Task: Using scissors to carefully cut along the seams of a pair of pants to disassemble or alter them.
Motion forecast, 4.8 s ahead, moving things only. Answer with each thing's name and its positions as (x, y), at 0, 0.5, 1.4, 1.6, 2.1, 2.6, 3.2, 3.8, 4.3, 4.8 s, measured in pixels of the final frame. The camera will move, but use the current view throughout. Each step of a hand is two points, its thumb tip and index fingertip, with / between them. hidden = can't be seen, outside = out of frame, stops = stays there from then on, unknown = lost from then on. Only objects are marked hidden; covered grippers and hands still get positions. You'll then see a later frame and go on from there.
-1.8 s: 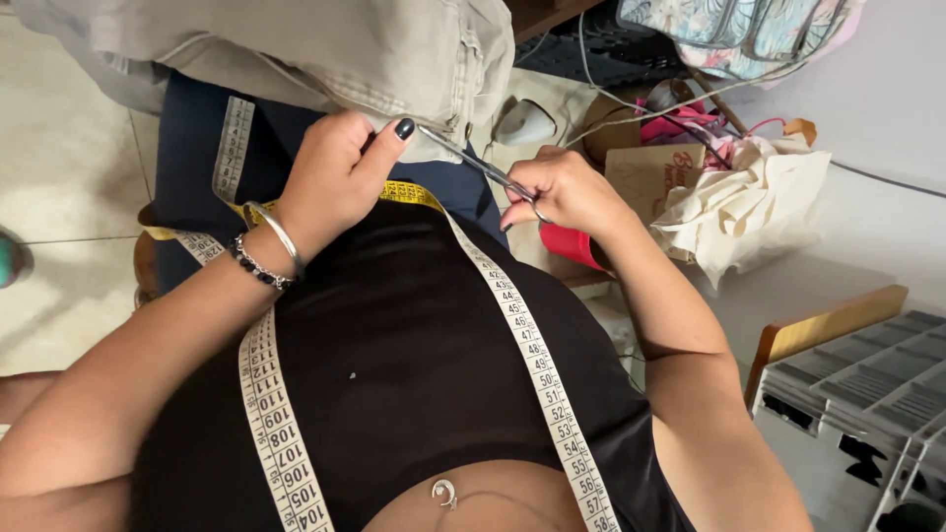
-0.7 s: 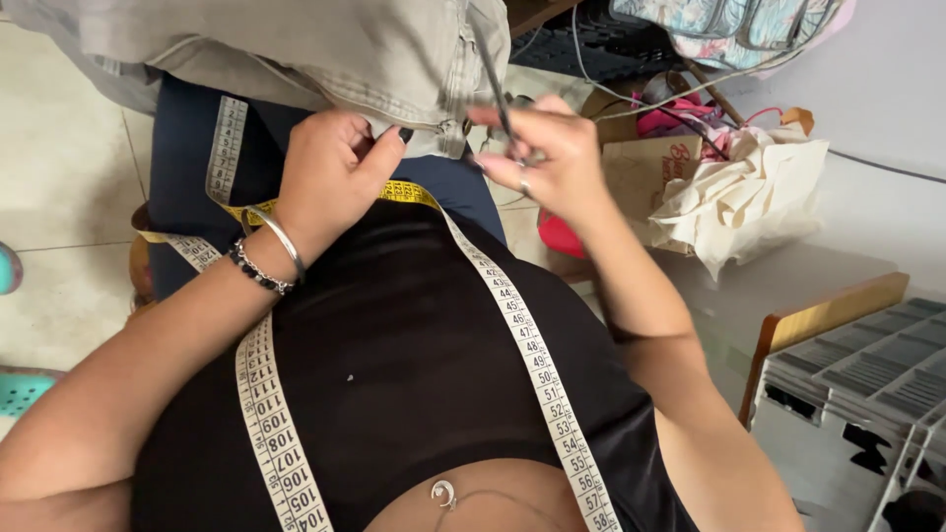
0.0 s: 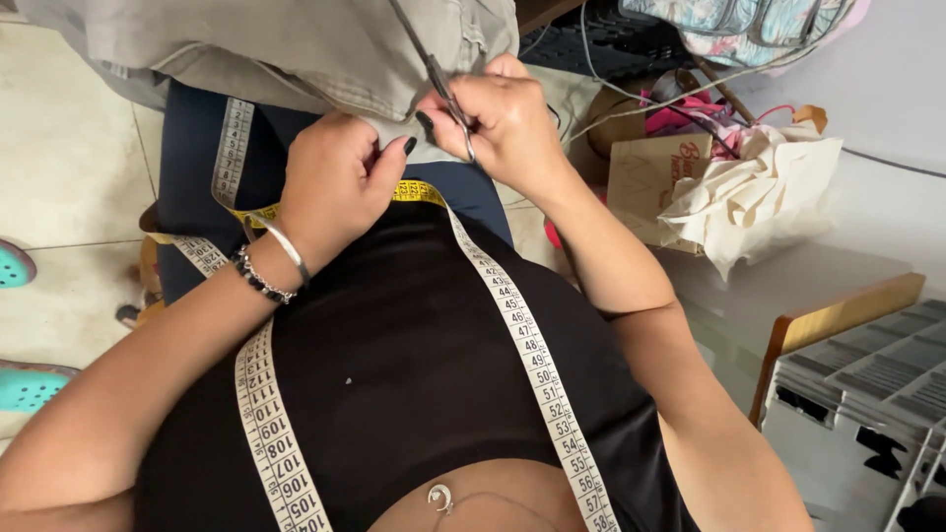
metal scissors: (438, 77) (457, 70) (483, 164) (481, 163) (482, 165) (518, 170) (404, 96) (449, 71) (459, 77) (474, 166)
beige pants: (318, 53) (318, 40) (316, 47) (316, 49) (318, 49) (316, 50) (304, 45) (311, 41) (308, 31) (304, 39)
left hand: (405, 142)/(360, 174) (413, 122)/(348, 170) (399, 112)/(370, 166) (399, 114)/(370, 167) (400, 114)/(369, 169) (399, 114)/(368, 170) (403, 134)/(360, 166) (401, 142)/(363, 168) (398, 124)/(355, 168) (394, 116)/(365, 164)
right hand: (423, 115)/(429, 114) (433, 111)/(435, 123) (509, 231)/(527, 204) (506, 229)/(524, 205) (504, 229)/(524, 207) (505, 224)/(522, 197) (422, 124)/(434, 115) (425, 121)/(427, 122) (445, 144)/(463, 139) (499, 235)/(519, 204)

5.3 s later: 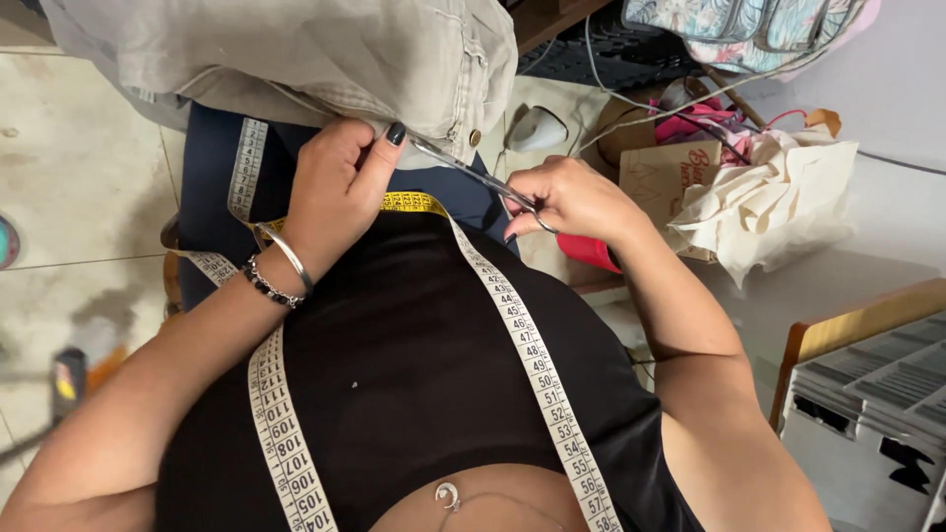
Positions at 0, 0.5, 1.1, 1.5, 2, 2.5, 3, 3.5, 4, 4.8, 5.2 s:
metal scissors: (479, 177) (470, 174) (412, 109) (411, 87) (463, 73) (497, 93) (481, 176) (472, 174) stops
left hand: (397, 131)/(374, 176) (396, 129)/(371, 176) (405, 146)/(374, 167) (398, 145)/(354, 180) (413, 153)/(384, 175) (398, 134)/(373, 185) (397, 134)/(383, 185) (395, 132)/(382, 184) (394, 140)/(385, 185) (394, 119)/(384, 175) (388, 115)/(383, 182)
right hand: (503, 240)/(522, 215) (494, 235)/(511, 213) (422, 150)/(429, 132) (413, 118)/(427, 116) (437, 135)/(437, 137) (473, 178)/(497, 162) (500, 233)/(519, 208) (491, 234)/(508, 208) (488, 228)/(507, 203) (498, 234)/(513, 199) (499, 244)/(508, 215)

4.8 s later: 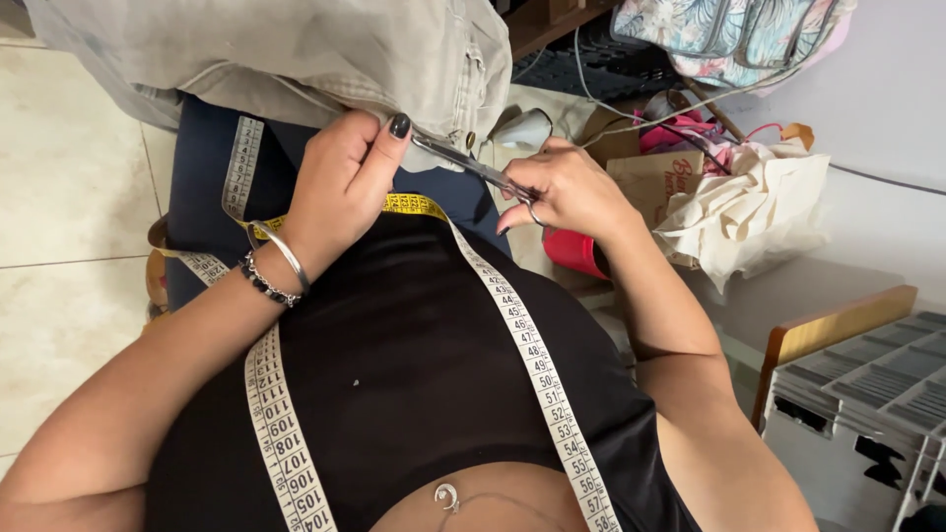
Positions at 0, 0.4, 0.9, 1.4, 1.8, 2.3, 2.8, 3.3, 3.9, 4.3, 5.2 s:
metal scissors: (476, 167) (472, 172) (512, 164) (403, 84) (449, 80) (441, 74) (500, 84) (476, 70) (495, 66) (461, 91) (485, 167)
beige pants: (313, 59) (311, 60) (311, 58) (306, 57) (315, 62) (319, 54) (327, 55) (311, 42) (300, 22) (309, 75) (325, 84)
left hand: (397, 118)/(385, 174) (393, 114)/(385, 181) (391, 118)/(383, 182) (383, 142)/(349, 173) (386, 145)/(353, 175) (408, 146)/(373, 187) (409, 154)/(381, 178) (415, 148)/(355, 182) (413, 107)/(413, 133) (418, 124)/(394, 164) (405, 125)/(368, 168)
right hand: (496, 235)/(510, 201) (496, 245)/(504, 216) (502, 234)/(511, 211) (408, 116)/(418, 114) (418, 110)/(419, 120) (423, 130)/(427, 123) (465, 128)/(467, 136) (454, 124)/(479, 143) (466, 110)/(470, 86) (432, 115)/(433, 113) (502, 230)/(532, 207)

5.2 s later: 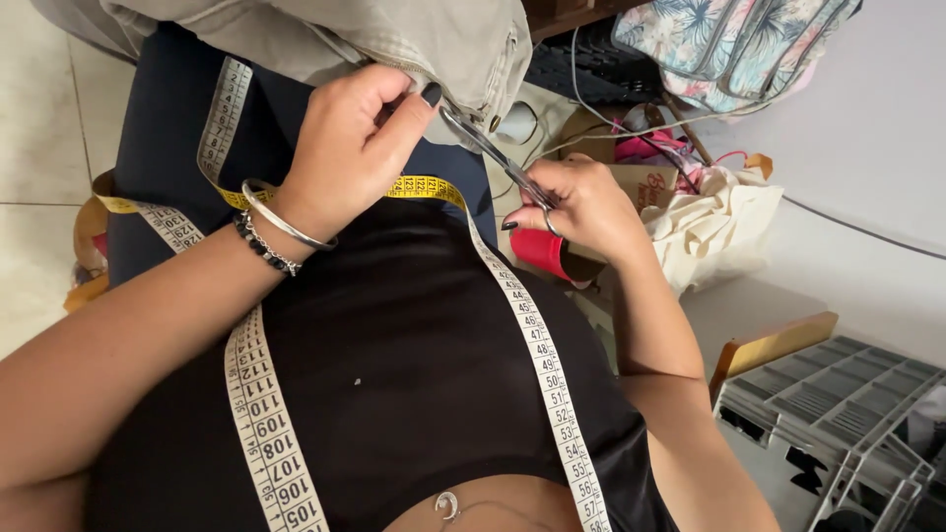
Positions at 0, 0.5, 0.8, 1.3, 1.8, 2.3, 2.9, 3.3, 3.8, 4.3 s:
metal scissors: (497, 155) (499, 157) (503, 163) (497, 160) (493, 158) (498, 167) (487, 156) (488, 162) (549, 85) (451, 67)
beige pants: (347, 37) (351, 33) (351, 32) (349, 31) (345, 27) (343, 29) (346, 28) (345, 32) (351, 22) (347, 18)
right hand: (506, 223)/(538, 203) (504, 222)/(532, 207) (511, 232)/(544, 212) (503, 226)/(535, 210) (501, 231)/(538, 212) (503, 242)/(535, 211) (499, 233)/(521, 205) (499, 239)/(526, 215) (499, 140)/(502, 113) (455, 93)/(466, 92)

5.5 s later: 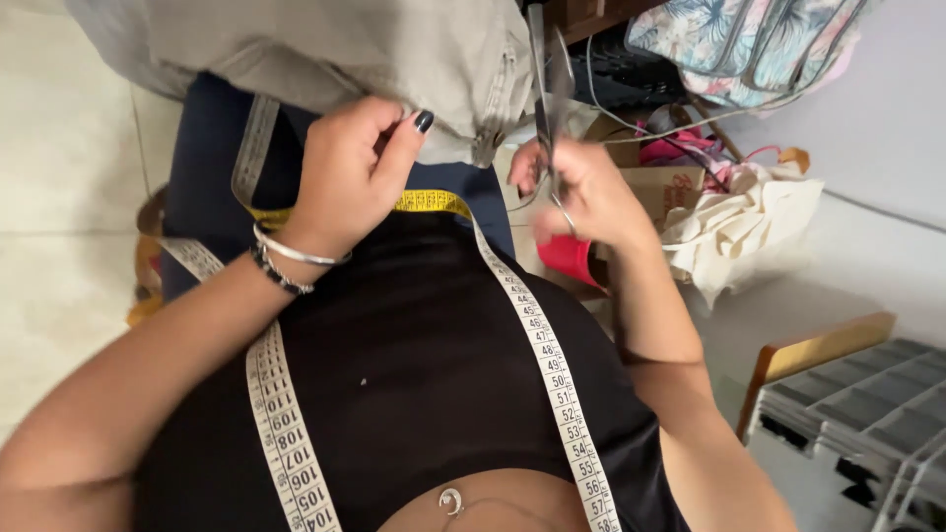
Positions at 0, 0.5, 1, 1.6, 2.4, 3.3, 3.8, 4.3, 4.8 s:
metal scissors: (550, 133) (490, 171) (483, 174) (507, 178) (488, 173) (491, 170) (508, 114) (431, 70) (452, 76)
beige pants: (333, 53) (341, 59) (337, 54) (339, 56) (349, 57) (352, 58) (339, 43) (337, 34) (336, 24)
left hand: (415, 120)/(396, 151) (416, 112)/(377, 156) (414, 112)/(371, 157) (415, 114)/(378, 157) (418, 114)/(379, 159) (420, 113)/(376, 157) (419, 126)/(393, 139) (409, 129)/(391, 143) (416, 133)/(395, 148)
right hand: (509, 216)/(512, 182) (509, 241)/(525, 220) (500, 241)/(522, 221) (516, 256)/(532, 227) (508, 247)/(527, 220) (506, 240)/(531, 217) (467, 154)/(467, 115) (438, 108)/(459, 116) (459, 129)/(483, 137)

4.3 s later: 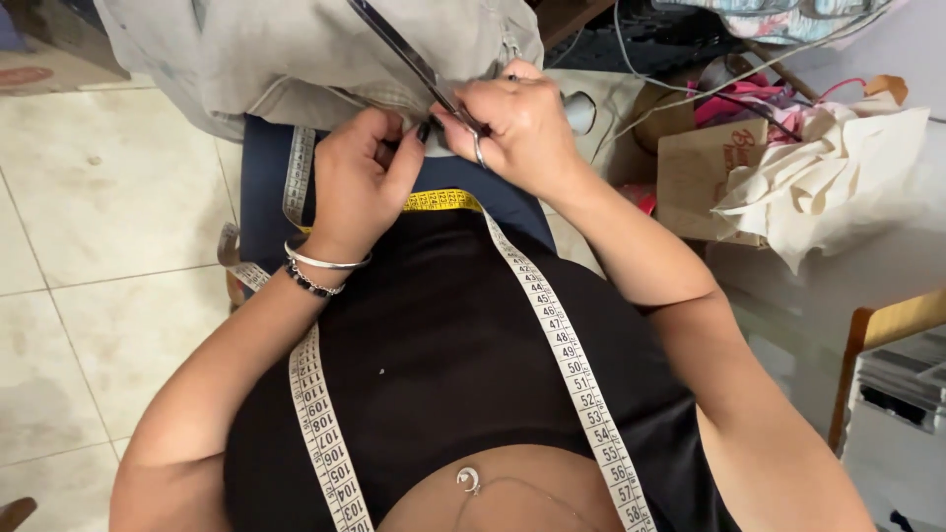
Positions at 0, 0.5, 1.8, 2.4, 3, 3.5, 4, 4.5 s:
metal scissors: (426, 77) (443, 79) (516, 150) (502, 161) (497, 160) (498, 161) (490, 150) (487, 154)
left hand: (415, 135)/(401, 151) (422, 138)/(406, 155) (414, 111)/(384, 159) (413, 113)/(382, 159) (414, 115)/(384, 160) (407, 113)/(405, 160) stops
right hand: (438, 111)/(460, 114) (458, 127)/(484, 130) (547, 230)/(560, 191) (526, 227)/(545, 199) (521, 225)/(543, 196) (518, 228)/(535, 202) (515, 222)/(527, 181) (507, 222)/(521, 194)

